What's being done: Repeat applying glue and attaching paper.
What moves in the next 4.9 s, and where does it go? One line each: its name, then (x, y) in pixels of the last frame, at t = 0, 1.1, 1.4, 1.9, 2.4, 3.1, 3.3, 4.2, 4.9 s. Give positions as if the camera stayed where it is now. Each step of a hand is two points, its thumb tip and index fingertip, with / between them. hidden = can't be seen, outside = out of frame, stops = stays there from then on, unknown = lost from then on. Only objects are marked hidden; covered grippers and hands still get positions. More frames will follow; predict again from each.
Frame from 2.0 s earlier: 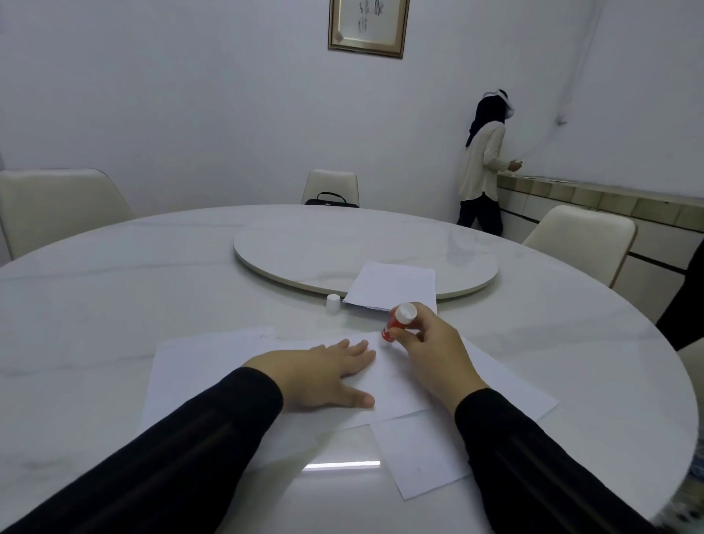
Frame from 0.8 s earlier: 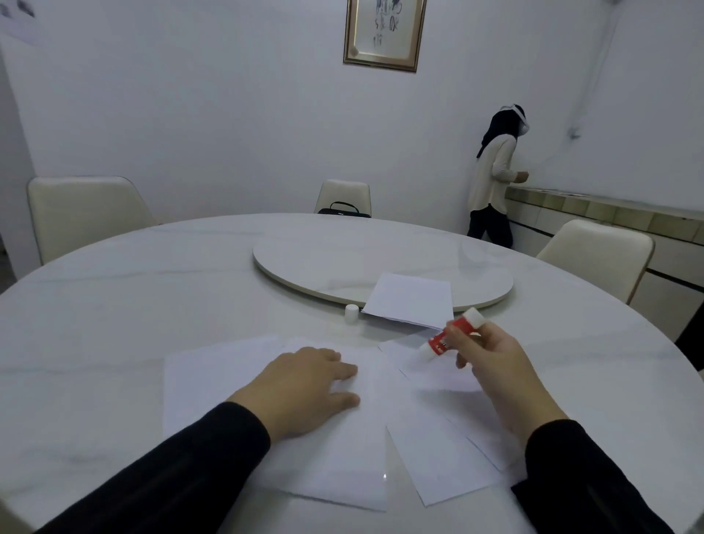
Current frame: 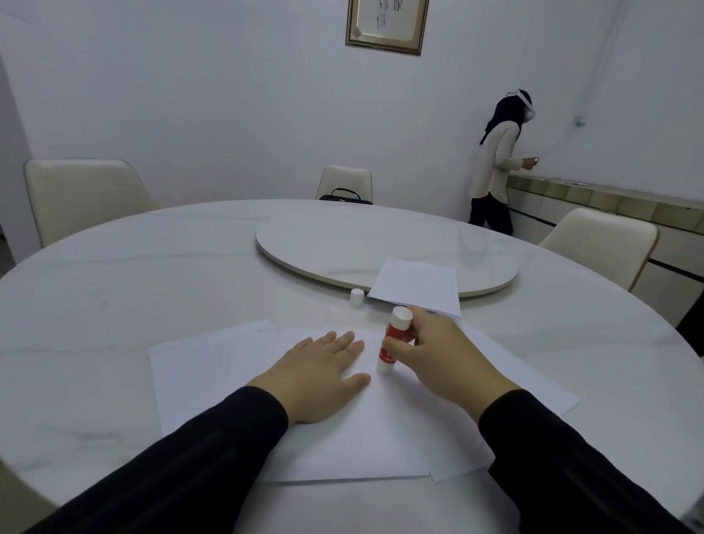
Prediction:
red and white glue stick: (394, 338) (384, 246) (352, 279) (362, 286) stops
white paper sheet: (347, 421) (330, 400) (336, 400) (341, 402) (359, 397) (342, 404) stops
white paper sheet: (512, 374) (512, 374) (512, 374) (471, 389) (478, 361) (507, 271) (344, 304) (331, 366) (333, 381)
left hand: (368, 372)/(365, 335) (323, 364)/(311, 342) (332, 380)/(345, 350) (333, 375)/(341, 348) (349, 383)/(341, 352) (339, 297)/(343, 327) (336, 238)/(360, 283) (250, 363)/(246, 358) (238, 378)/(243, 378)
right hand: (387, 336)/(391, 338) (383, 266)/(389, 249) (353, 298)/(358, 286) (434, 377)/(464, 369) (464, 386)/(470, 386) (516, 305)/(519, 292) (428, 344)/(392, 313) (398, 374)/(410, 371) (396, 385)/(422, 380)

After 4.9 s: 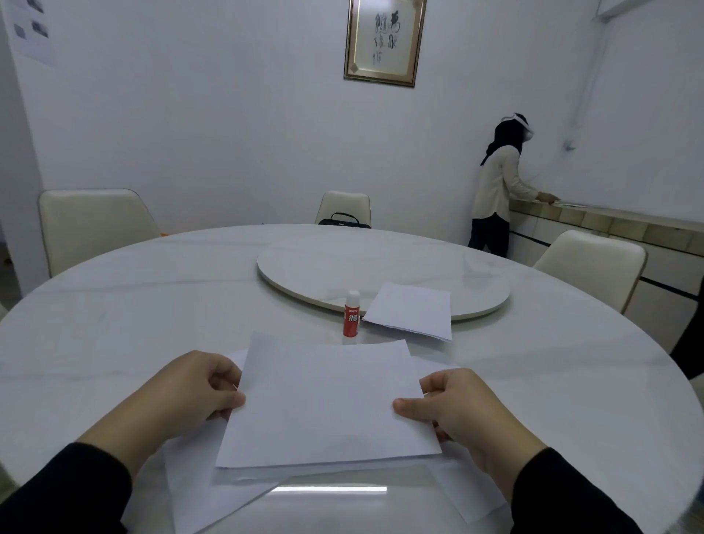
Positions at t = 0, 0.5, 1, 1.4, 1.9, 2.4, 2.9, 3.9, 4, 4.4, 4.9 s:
white paper sheet: (328, 404) (330, 408) (331, 413) (330, 413) (329, 420) (333, 420) (343, 424) (343, 424) (343, 424) (340, 418) (447, 247)
left hand: (239, 402)/(243, 402) (243, 407)/(247, 408) (247, 415)/(248, 411) (246, 418)/(246, 414) (249, 409)/(252, 379) (270, 396)/(285, 360) (310, 476)/(328, 374) (298, 483)/(329, 385) (298, 482)/(329, 384) (291, 422)/(303, 331) (257, 354)/(274, 337)
right hand: (389, 408)/(415, 403) (391, 411)/(412, 401) (392, 415)/(415, 401) (392, 419)/(410, 412) (393, 423)/(412, 407) (388, 375)/(407, 347) (401, 467)/(361, 370) (342, 412)/(344, 352) (339, 424)/(343, 361) (344, 380)/(354, 372) (475, 268)/(475, 272)

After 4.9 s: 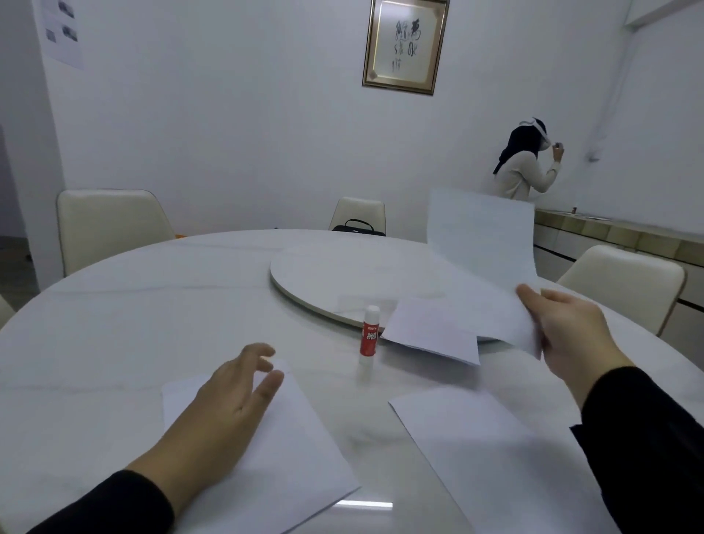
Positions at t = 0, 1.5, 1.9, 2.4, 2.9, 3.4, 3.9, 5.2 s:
red and white glue stick: (370, 335) (402, 333) (419, 394) (555, 345) (357, 353) (347, 357) (347, 375) (391, 358)
white paper sheet: (275, 457) (255, 453) (279, 385) (411, 436) (441, 437) stops
left hand: (269, 382)/(287, 357) (253, 393)/(214, 363) (208, 344)/(214, 356) (342, 414)/(326, 357) (340, 429)/(338, 386) (339, 438)/(334, 387) (333, 452)/(333, 390) (340, 439)/(342, 384)
right hand: (510, 287)/(509, 292) (398, 316)/(402, 327) (417, 378)/(410, 387) (547, 340)/(540, 341) (343, 362)/(342, 357) (339, 365)/(342, 367) (337, 387)/(342, 390) (383, 361)/(386, 363)

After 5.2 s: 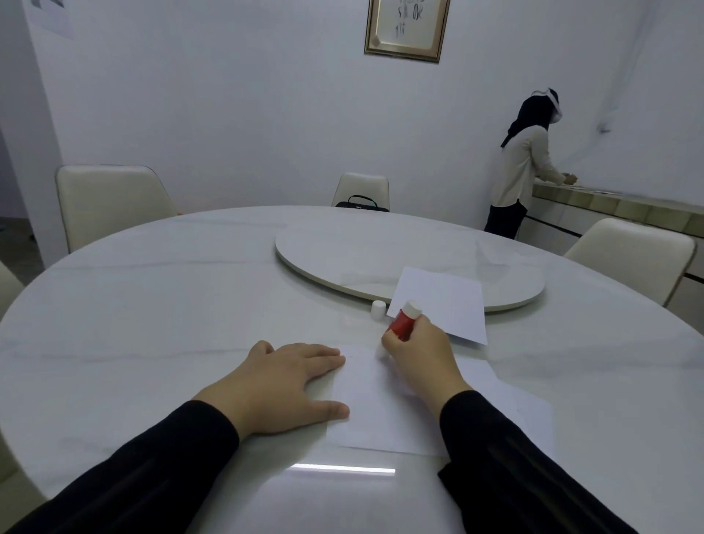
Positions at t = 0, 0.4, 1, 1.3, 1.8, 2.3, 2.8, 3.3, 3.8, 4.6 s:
red and white glue stick: (401, 326) (474, 331) (521, 326) (480, 339) (459, 342) (486, 398) (506, 378) (406, 327) (408, 353) (499, 375)
white paper sheet: (396, 407) (396, 407) (398, 407) (433, 430) (433, 430) (433, 430) (344, 460) (360, 463) (360, 460) (346, 449)
left hand: (353, 402)/(353, 351) (353, 402)/(353, 350) (312, 398)/(325, 347) (454, 409)/(458, 358) (442, 416)/(436, 364) (442, 420)/(436, 366) (388, 397)/(399, 371) (388, 400)/(382, 354) (385, 402)/(379, 355) (366, 378)/(343, 364)
right hand: (393, 330)/(396, 331) (463, 335)/(465, 338) (505, 326)/(503, 329) (469, 346)/(470, 350) (452, 350)/(457, 353) (485, 420)/(489, 421) (494, 385)/(494, 397) (398, 334)/(400, 338) (403, 366)/(409, 368) (481, 424)/(496, 368)

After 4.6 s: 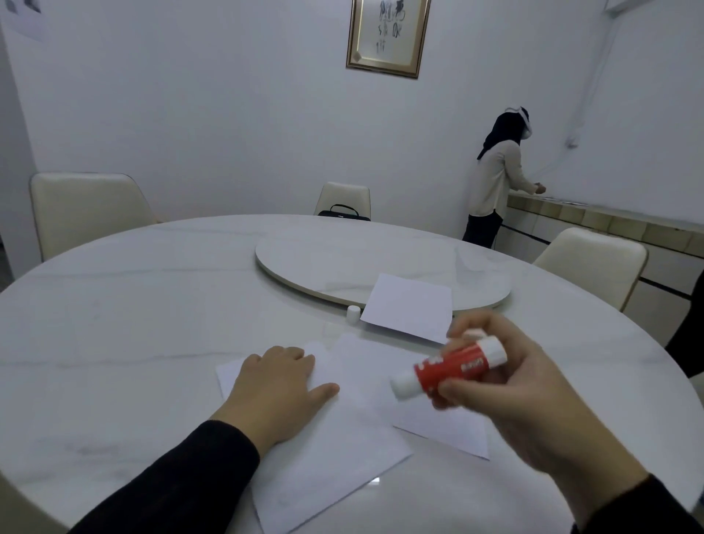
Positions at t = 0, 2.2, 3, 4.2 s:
red and white glue stick: (449, 368) (338, 301) stops
white paper sheet: (319, 446) (378, 413) (350, 456) hidden
white paper sheet: (407, 402) (581, 311) (352, 400) (354, 416)
left hand: (337, 378)/(317, 366) (365, 371)/(352, 366) (268, 387)/(272, 383) (270, 393)/(274, 376)
right hand: (431, 411)/(443, 360) (685, 354)/(670, 349) (422, 393)/(421, 392) (417, 405)/(430, 394)

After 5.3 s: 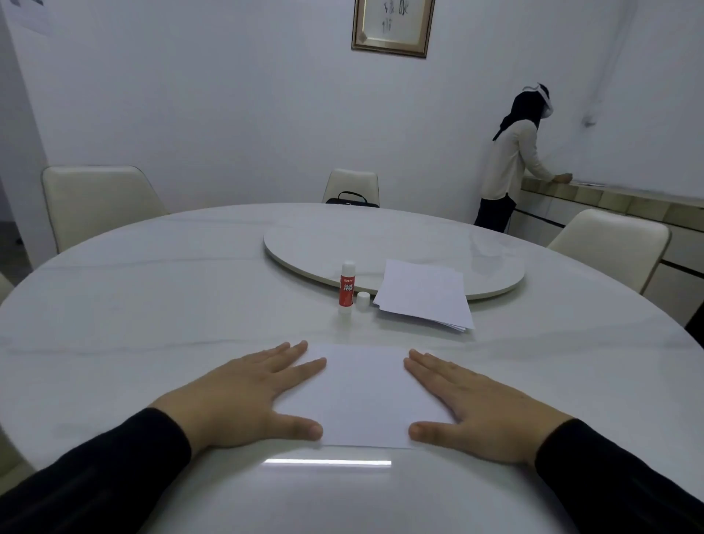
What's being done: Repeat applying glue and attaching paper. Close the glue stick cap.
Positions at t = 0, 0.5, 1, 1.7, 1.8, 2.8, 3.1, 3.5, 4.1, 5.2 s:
stack of white paper sheets: (426, 293) (422, 285) (459, 287) (389, 296) (383, 327) (373, 390) (381, 377) (363, 391) (359, 395) (374, 399)
left hand: (321, 434)/(333, 354) (312, 425)/(331, 355) (298, 379)/(316, 335) (308, 292)/(338, 299) (301, 309)/(322, 313) (277, 388)/(280, 363) (277, 392)/(283, 358) (282, 350)/(284, 360) (283, 358)/(279, 357) (358, 276)/(359, 278)
right hand: (412, 430)/(400, 347) (412, 294)/(414, 299) (474, 303)/(473, 306) (461, 296)/(445, 289) (448, 316)/(434, 315) (439, 357)/(445, 358) (457, 337)/(456, 343) (432, 356)/(439, 363) (421, 372)/(436, 366) (443, 326)/(445, 330)

